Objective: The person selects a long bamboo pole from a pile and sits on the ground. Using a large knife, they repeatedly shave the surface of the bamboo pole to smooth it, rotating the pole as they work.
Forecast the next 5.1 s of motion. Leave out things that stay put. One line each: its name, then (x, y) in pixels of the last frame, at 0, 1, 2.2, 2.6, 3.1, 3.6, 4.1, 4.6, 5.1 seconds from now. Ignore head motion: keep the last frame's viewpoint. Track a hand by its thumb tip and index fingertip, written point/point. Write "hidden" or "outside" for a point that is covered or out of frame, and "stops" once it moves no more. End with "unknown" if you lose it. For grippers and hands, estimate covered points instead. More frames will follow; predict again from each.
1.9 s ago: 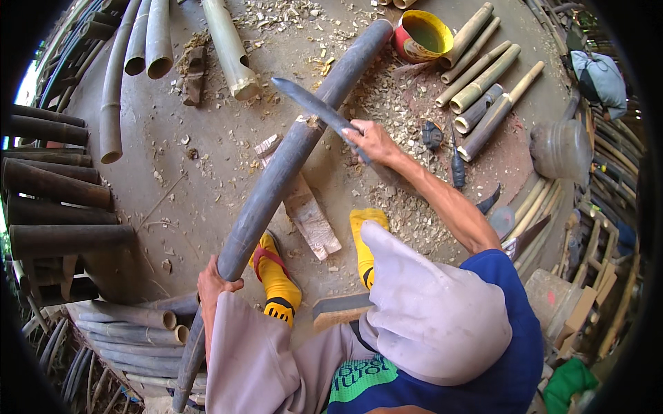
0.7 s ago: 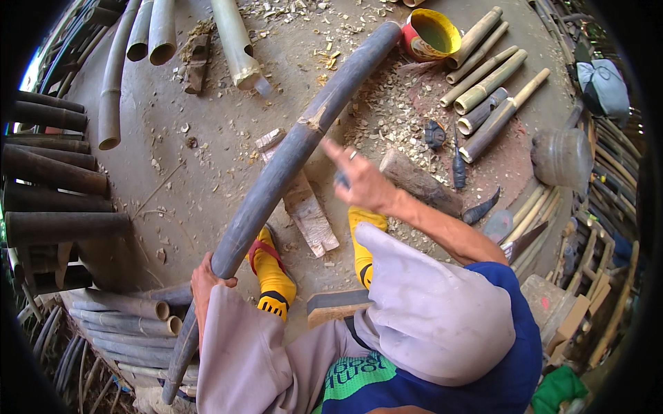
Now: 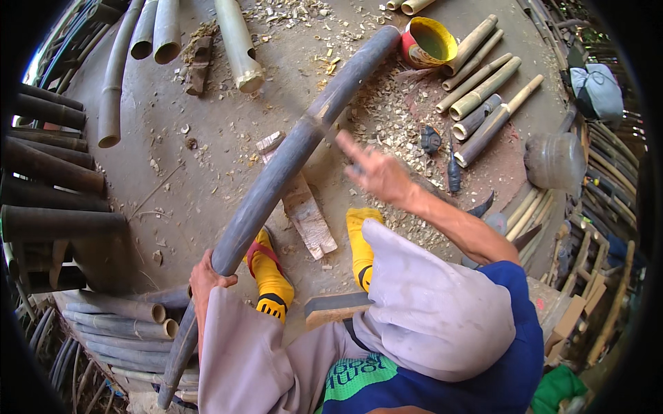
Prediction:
long dark bamboo pole: (266, 190) (265, 191) (266, 189) (265, 185) (261, 184) (255, 183) (254, 181) (252, 184) (258, 181)
large knife: (319, 128) (344, 104) (315, 126) (313, 157) (335, 105) (307, 125) (300, 146) (334, 98) (301, 160)
left hand: (232, 283)/(213, 260) (234, 281)/(215, 262) (234, 279)/(217, 255) (231, 272)/(213, 252) (230, 273)/(213, 249) (229, 264)/(211, 247) (231, 267)/(212, 247) (230, 262)/(209, 241) (234, 267)/(216, 244)
right hand: (343, 178)/(333, 141) (351, 154)/(344, 121) (339, 172)/(333, 135) (342, 174)/(335, 138) (342, 153)/(339, 116) (336, 151)/(334, 114) (331, 173)/(320, 142) (336, 151)/(335, 116) (332, 169)/(327, 133)

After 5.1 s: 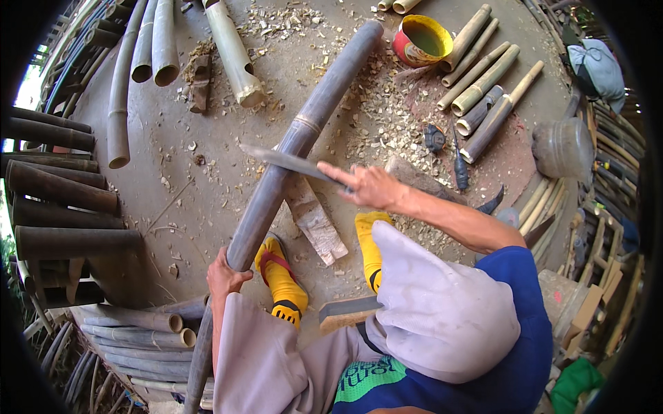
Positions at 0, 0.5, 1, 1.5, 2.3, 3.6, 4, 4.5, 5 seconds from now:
long dark bamboo pole: (268, 190) (271, 190) (269, 191) (269, 190) (278, 147) (265, 202) (268, 201) (267, 200) (264, 207)
large knife: (308, 169) (333, 113) (313, 157) (321, 133) (394, 114) (314, 156) (303, 156) (314, 138) (303, 148)
left hand: (248, 275)/(229, 253) (249, 271)/(226, 250) (250, 274)/(232, 253) (251, 274)/(237, 253) (241, 278)/(221, 263) (238, 294)/(218, 277) (234, 291)/(215, 279) (232, 293)/(215, 279) (228, 298)/(213, 284)
right hand: (339, 176)/(332, 140) (341, 162)/(335, 127) (347, 168)/(339, 136) (348, 167)/(343, 131) (384, 160)/(401, 123) (329, 181)/(329, 178) (319, 158)/(323, 166) (316, 163)/(319, 173) (312, 155)/(316, 168)

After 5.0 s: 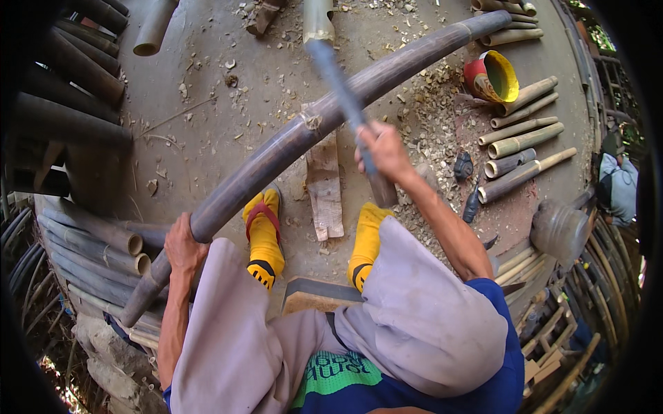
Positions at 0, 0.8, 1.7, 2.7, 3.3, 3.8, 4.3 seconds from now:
long dark bamboo pole: (278, 155) (275, 157) (276, 157) (295, 150) (292, 148) (307, 136) (296, 145)
large knife: (352, 116) (304, 160) (338, 127) (325, 143) (356, 108) (333, 132) (328, 145)
left hand: (203, 235)/(192, 215) (202, 237)/(191, 218) (201, 234)/(189, 213) (224, 230)/(212, 203) (219, 227)/(210, 205) stops
right hand: (359, 127)/(354, 140) (323, 162)/(326, 171) (349, 140)/(347, 150) (339, 181)/(343, 142) (344, 163)/(355, 122) (347, 178)/(349, 140) (346, 177)/(349, 136)

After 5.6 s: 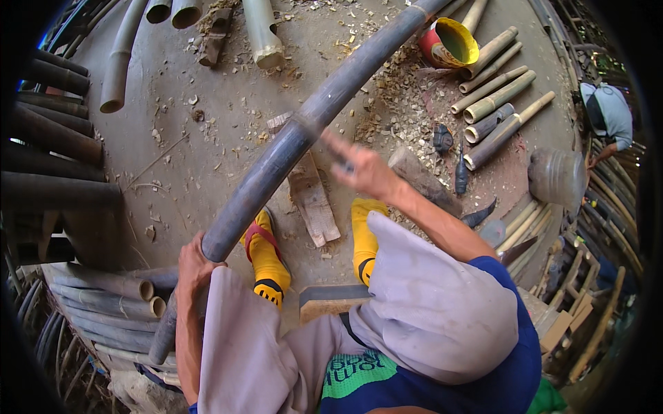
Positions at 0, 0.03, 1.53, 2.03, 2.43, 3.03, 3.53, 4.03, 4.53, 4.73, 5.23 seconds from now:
long dark bamboo pole: (275, 165) (274, 164) (270, 157) (275, 150) (271, 152) (269, 151) (268, 152) (268, 152) (269, 152) (268, 148) (268, 154)
large knife: (316, 132) (327, 105) (305, 127) (352, 89) (307, 128) (317, 108) (324, 107) (298, 169) (328, 100) (313, 123) (297, 162)
left hand: (222, 264)/(208, 240) (221, 264)/(208, 240) (210, 266)/(211, 242) (219, 243)/(205, 215) (220, 250)/(206, 221) (219, 251)/(207, 224) (217, 245)/(200, 224) (222, 251)/(205, 227) (216, 246)/(200, 219) (218, 247)/(202, 220) (220, 252)/(209, 225)
right hand: (334, 171)/(328, 131) (335, 162)/(331, 122) (324, 171)/(313, 135) (343, 134)/(349, 93) (331, 168)/(323, 127) (334, 151)/(334, 111) (333, 152)/(329, 114) (325, 195)/(309, 158) (328, 151)/(330, 110) (325, 161)/(321, 122) (324, 187)/(313, 148)

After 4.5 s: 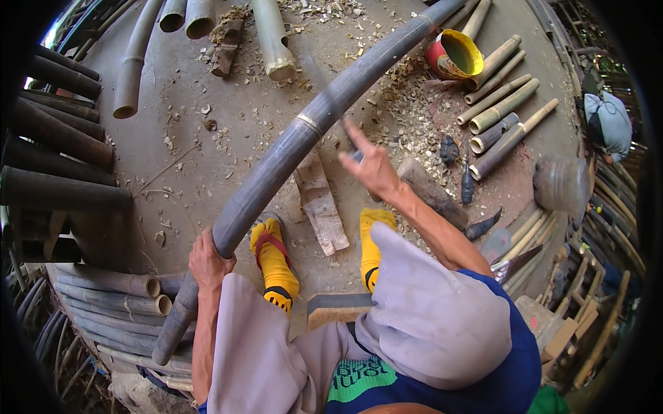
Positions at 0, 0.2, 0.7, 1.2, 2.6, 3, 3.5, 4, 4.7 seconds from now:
long dark bamboo pole: (280, 161) (279, 158) (279, 164) (283, 162) (290, 151) (288, 149) (287, 135) (289, 138) (362, 163)
large knife: (338, 112) (324, 134) (308, 173) (336, 117) (350, 170) (349, 171) (361, 185) (288, 158) (364, 145)
left hand: (227, 253)/(211, 227) (228, 255)/(213, 227) (231, 260)/(220, 233) (231, 263)/(226, 235) (227, 267)/(208, 244) (215, 284)/(196, 267) (196, 303)/(175, 277) (200, 309)/(169, 287) (225, 302)/(196, 273)
right hand: (339, 162)/(340, 122) (335, 171)/(332, 134) (334, 197)/(324, 159) (337, 166)/(337, 129) (351, 215)/(363, 174) (350, 214)/(361, 174) (361, 236)/(372, 196) (300, 196)/(288, 158) (361, 204)/(367, 168)

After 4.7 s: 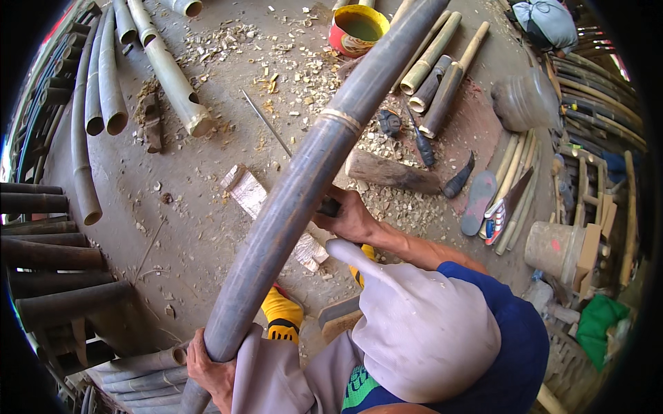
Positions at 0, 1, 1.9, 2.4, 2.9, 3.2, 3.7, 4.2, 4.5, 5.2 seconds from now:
long dark bamboo pole: (307, 176) (328, 155) (311, 192) (302, 202) (300, 199) (299, 197) (297, 199) stops
large knife: (294, 162) (375, 218) (393, 210) (330, 175) (327, 185) (351, 159) (339, 156) (329, 165) stops
left hand: (237, 348)/(203, 332) (278, 276)/(258, 250) (246, 315)/(225, 299) (263, 286)/(240, 261) (253, 287)/(228, 265) (246, 292)/(225, 268) (242, 286)/(227, 270) stops
right hand: (315, 217)/(307, 182) (409, 293)/(397, 260) (427, 293)/(422, 273) (357, 226)/(351, 200) (350, 231)/(344, 200) (367, 185)/(365, 186) (349, 168)/(350, 174) (338, 181)/(336, 185) (339, 176)/(340, 184) (347, 171)/(353, 177)

